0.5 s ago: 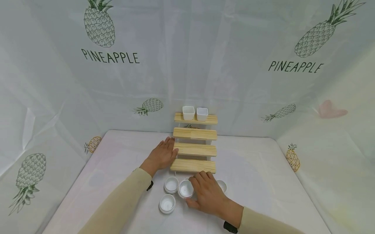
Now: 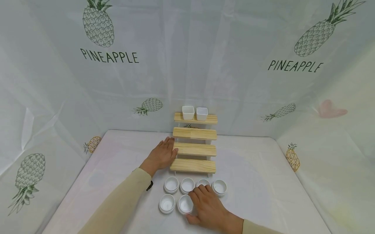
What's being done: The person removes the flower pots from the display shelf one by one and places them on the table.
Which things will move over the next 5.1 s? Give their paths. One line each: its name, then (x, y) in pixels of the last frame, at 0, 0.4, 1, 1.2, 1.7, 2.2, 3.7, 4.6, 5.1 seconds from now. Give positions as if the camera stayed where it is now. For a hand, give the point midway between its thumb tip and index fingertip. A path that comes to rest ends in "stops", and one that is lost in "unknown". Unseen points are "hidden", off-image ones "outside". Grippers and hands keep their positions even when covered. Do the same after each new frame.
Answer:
square white flower pot: (202, 114) (202, 114) (202, 114) (202, 114) (202, 114) (202, 114) (201, 114) (201, 117) (202, 123)
right hand: (187, 209) (187, 211) (186, 209) (187, 209) (188, 198) (198, 158) (206, 117) (207, 120) (207, 126)

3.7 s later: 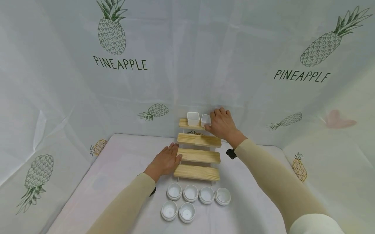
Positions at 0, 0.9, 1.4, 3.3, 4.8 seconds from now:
square white flower pot: (206, 120) (207, 123) (207, 129) (203, 193) (205, 212)
right hand: (212, 123) (212, 126) (212, 132) (206, 198) (208, 217)

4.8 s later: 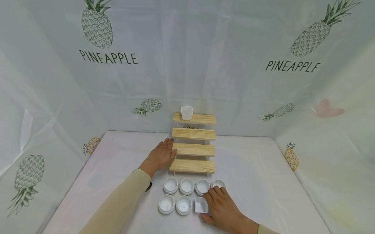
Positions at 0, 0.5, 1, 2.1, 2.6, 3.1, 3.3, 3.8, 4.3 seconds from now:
square white flower pot: (187, 112) (187, 112) (187, 112) (186, 113) (186, 116) (191, 119) (194, 122) (203, 141) (212, 173)
right hand: (204, 210) (204, 195) (206, 145) (190, 113) (192, 116) (197, 120) (200, 125) (208, 142) (217, 176)

